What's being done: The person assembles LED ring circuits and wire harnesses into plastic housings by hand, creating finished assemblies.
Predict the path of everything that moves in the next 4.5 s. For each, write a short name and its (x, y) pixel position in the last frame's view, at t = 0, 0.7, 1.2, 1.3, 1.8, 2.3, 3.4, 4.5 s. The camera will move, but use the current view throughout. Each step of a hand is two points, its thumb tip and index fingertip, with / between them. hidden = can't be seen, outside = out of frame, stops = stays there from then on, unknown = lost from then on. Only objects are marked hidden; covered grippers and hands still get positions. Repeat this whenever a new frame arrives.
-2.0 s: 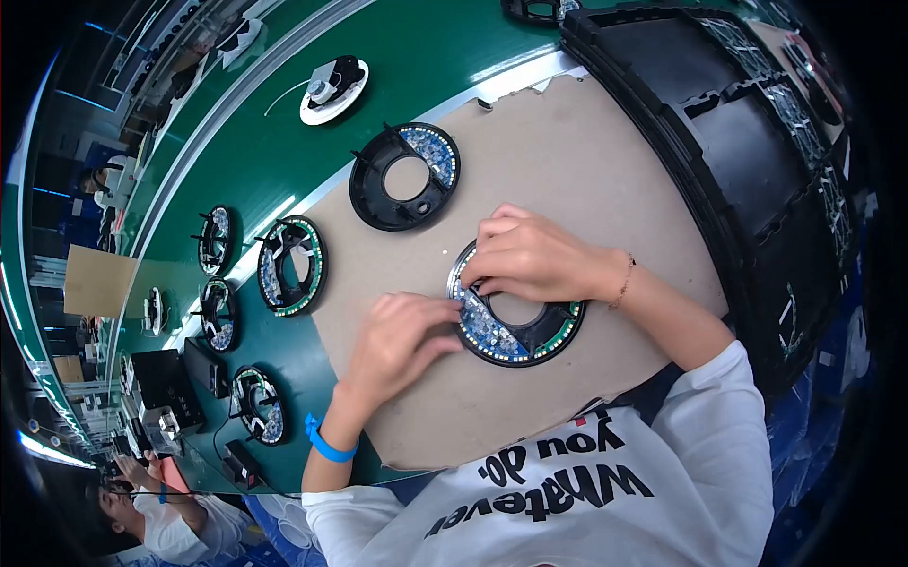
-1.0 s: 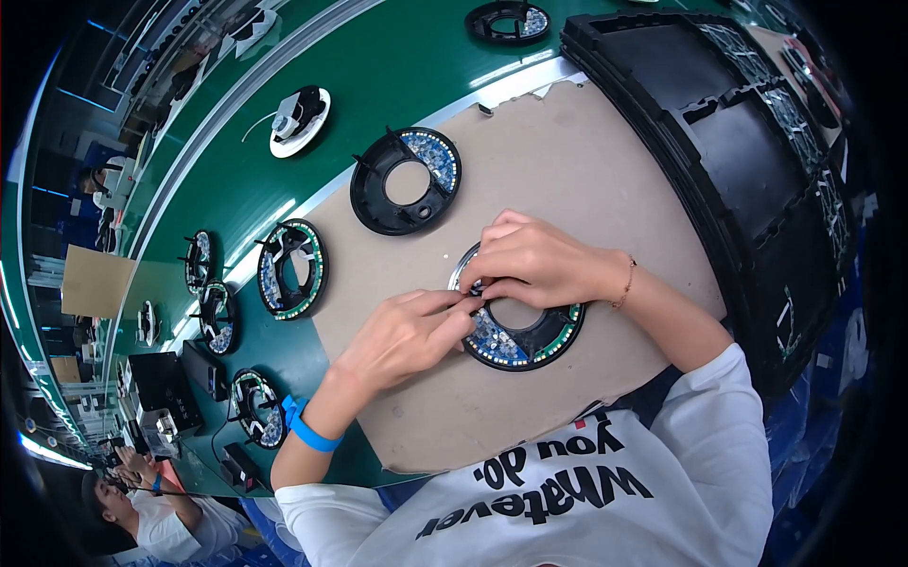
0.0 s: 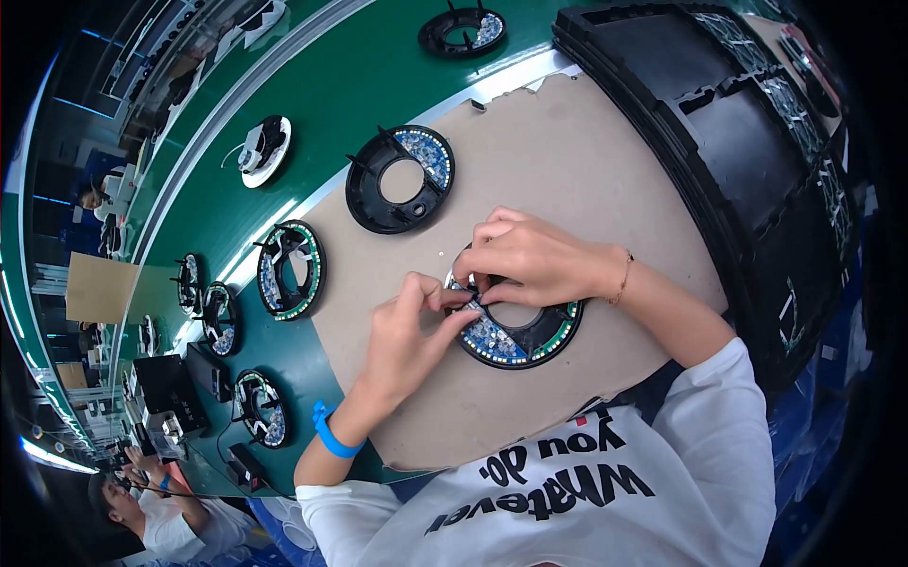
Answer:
black ring housing with blue circuit board: (515, 303) (520, 295) (535, 276) (533, 277) (541, 262) (533, 259) (455, 32) (264, 149)
black ring housing with blue circuit board: (463, 33) (463, 33) (463, 33) (463, 33) (463, 33) (463, 33) (463, 33) (284, 140)
left hand: (470, 307)/(435, 306) (462, 313)/(438, 307) (481, 304)/(459, 281) (480, 305)/(456, 281) (493, 283)/(469, 240) (494, 274)/(482, 227) (420, 253)/(408, 229) (427, 263)/(423, 242)
right hand: (491, 299)/(469, 284) (494, 292)/(491, 285) (510, 276)/(511, 273) (509, 277)/(507, 273) (515, 267)/(521, 262) (508, 259)/(520, 258) (500, 2)/(503, 4) (326, 147)/(306, 144)

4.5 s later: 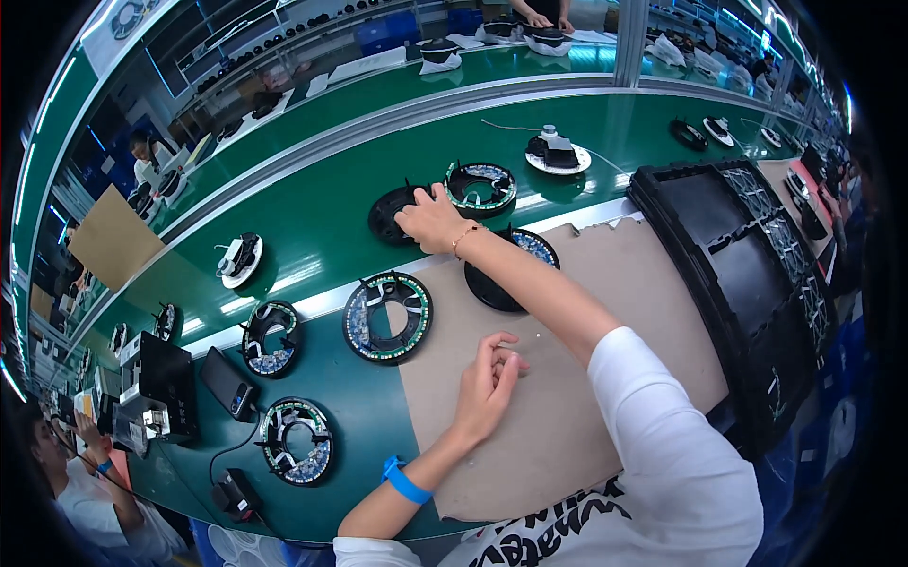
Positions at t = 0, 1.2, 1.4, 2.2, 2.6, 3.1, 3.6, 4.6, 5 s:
black ring housing with blue circuit board: (403, 215) (569, 376) (575, 379) (578, 379) (578, 379) (578, 379) (581, 378) (584, 381) (600, 395)
curved green LED strips with ribbon cable: (776, 394) (783, 387) (785, 383) (585, 348) (579, 346) (583, 340) (576, 350) (578, 352) (601, 377)
left hand: (514, 358)/(511, 340) (511, 382)/(518, 339) (517, 384)/(530, 353) (554, 365)/(569, 338) (558, 355)/(568, 349) (537, 325)/(548, 334) (535, 351)/(545, 333) (536, 387)/(550, 349) (566, 365)/(583, 317)
right hand: (425, 236)/(407, 227) (788, 391)/(797, 369) (770, 401)/(779, 392) (615, 339)/(601, 337) (599, 314)/(584, 316) (606, 315)/(591, 315) (602, 339)/(592, 331) (616, 366)/(598, 344) (599, 379)/(594, 370)

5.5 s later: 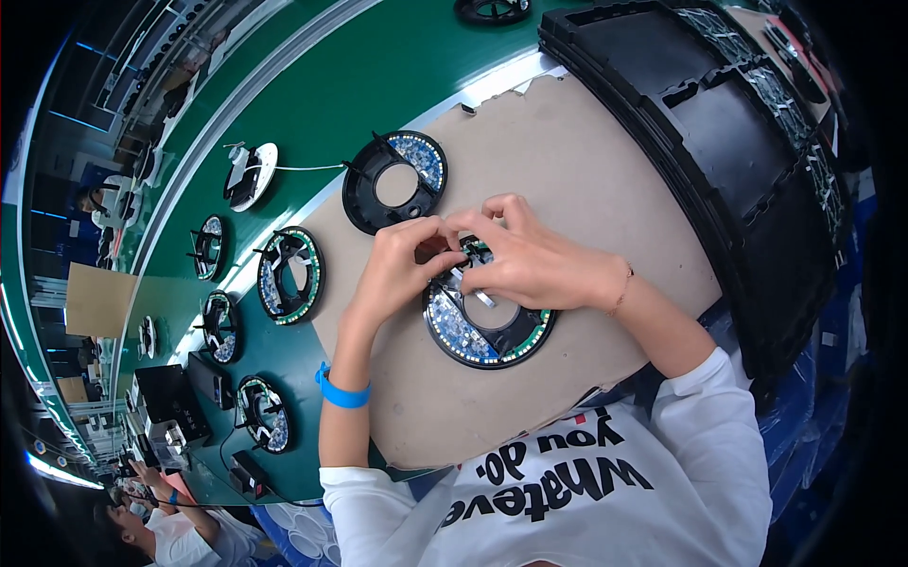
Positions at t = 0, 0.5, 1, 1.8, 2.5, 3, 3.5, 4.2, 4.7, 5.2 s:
left hand: (457, 259)/(446, 247) (444, 266)/(444, 252) (455, 350)/(462, 308) (452, 346)/(451, 308) (449, 304)/(445, 299) (439, 312)/(435, 292) (439, 312)/(436, 292) (440, 311)/(434, 289) (449, 305)/(430, 289) (348, 179)/(341, 175)
right hand: (484, 285)/(476, 285) (469, 298)/(467, 287) (471, 299)/(473, 293) (471, 298)/(473, 292) (473, 296)/(474, 291) (478, 294)/(475, 288) (477, 295)/(473, 288) (475, 295)/(471, 289) (474, 298)/(483, 293) (471, 278)/(455, 261)

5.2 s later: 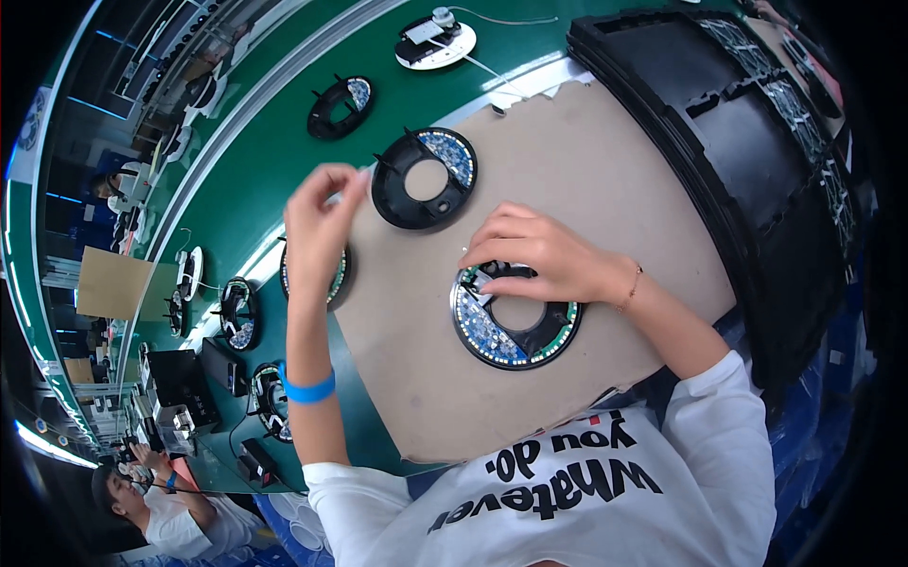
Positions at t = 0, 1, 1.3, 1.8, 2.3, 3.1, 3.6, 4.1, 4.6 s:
black ring housing with blue circuit board: (518, 303) (516, 22) (529, 19) outside stops
black ring housing with blue circuit board: (340, 108) (297, 124) (441, 187) (564, 256) (559, 259) (557, 258) (568, 254) (580, 246) (590, 239)
curved green LED strips with ribbon cable: (528, 286) (510, 24) (529, 19) (577, 2) stops
bunch of green LED strips: (797, 116) (797, 116) (797, 116) (797, 116) (786, 96) (793, 109) (805, 89) (755, 107) (755, 107)
curved green LED strips with ribbon cable: hidden hidden hidden hidden hidden hidden hidden (777, 85) (788, 100)
left hand: (373, 184)/(365, 179) (314, 168)/(299, 126) (407, 281)/(409, 220) (511, 329)/(542, 295) (532, 345)/(554, 331) (529, 346)/(564, 326) (541, 339)/(574, 321) unknown
right hand: (490, 288)/(475, 271) (517, 46)/(513, 44) (517, 38)/(502, 22) (768, 100)/(783, 96) (772, 112)/(790, 92) (787, 114)/(786, 110) (803, 91)/(794, 81) (765, 85)/(774, 87) (776, 110)/(786, 99)

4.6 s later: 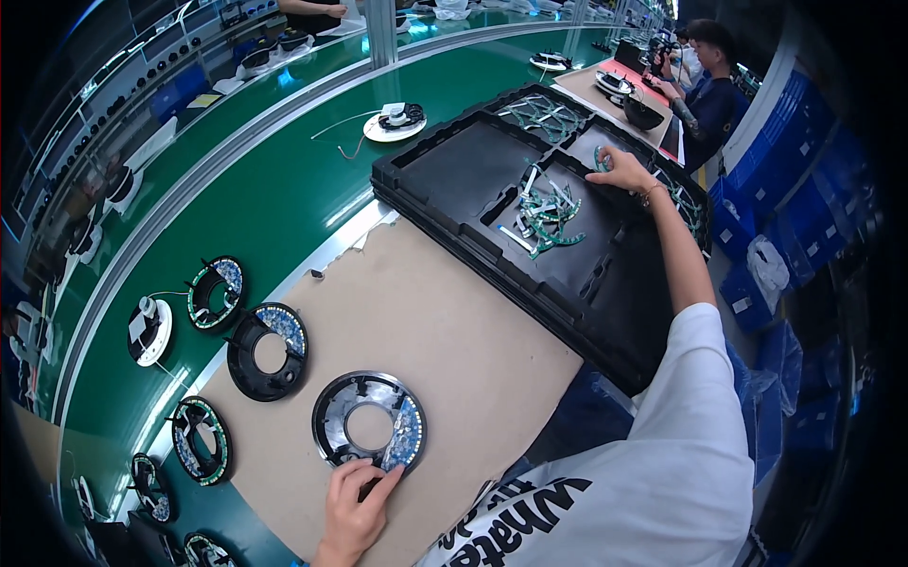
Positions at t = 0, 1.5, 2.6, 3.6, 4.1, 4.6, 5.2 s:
curved green LED strips with ribbon cable: (602, 160) (411, 263) (347, 408) (349, 403) (347, 407) (345, 405) (371, 410)
left hand: (379, 490)/(399, 472) (334, 463)/(329, 433) (324, 454)/(337, 457) (317, 437)/(311, 413) (323, 458)/(325, 418) (330, 453)/(314, 406) (337, 410)/(325, 376)
right hand: (587, 179)/(599, 160) (431, 210)/(422, 212) (360, 387)/(356, 390) (388, 404)/(345, 387) (386, 399)/(352, 391) (385, 406)/(368, 391) (370, 426)/(352, 429)

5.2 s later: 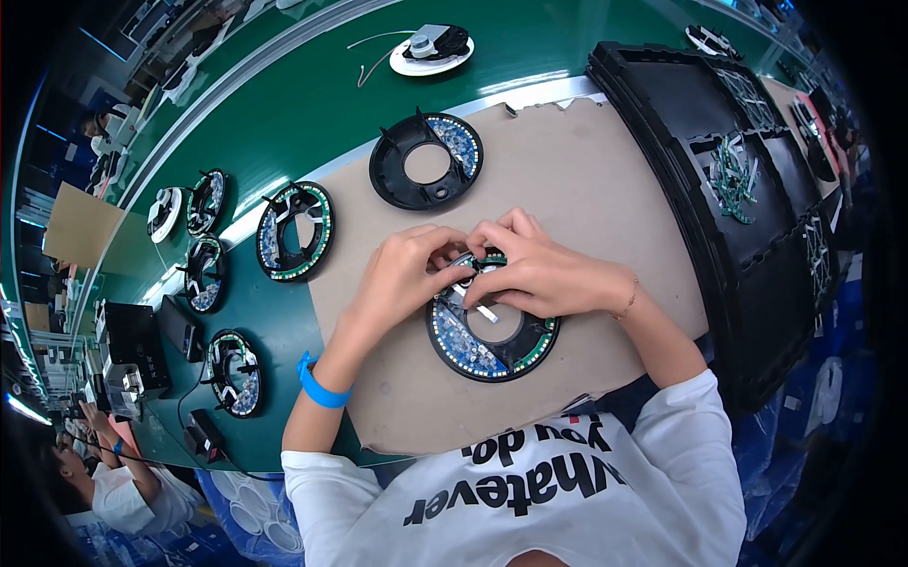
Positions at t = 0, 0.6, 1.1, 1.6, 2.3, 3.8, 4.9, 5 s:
black ring housing with blue circuit board: (492, 313) (492, 310) (492, 309) (490, 308) (487, 304) (484, 298) stops
curved green LED strips with ribbon cable: (504, 289) (503, 289) (502, 290) (501, 290) (498, 287) (492, 282) (489, 275) (489, 275)
left hand: (464, 273)/(469, 232) (449, 261)/(450, 245) (431, 347)/(427, 315) (438, 356)/(433, 329) (440, 300)/(411, 285) (428, 314)/(413, 277) (434, 298)/(425, 230) (433, 296)/(421, 228)
right hand: (494, 306)/(476, 301) (472, 312)/(469, 303) (468, 310)/(466, 301) (466, 309)/(465, 301) (462, 305)/(461, 293) (466, 294)/(463, 289) (459, 275)/(457, 263) (459, 264)/(455, 251)

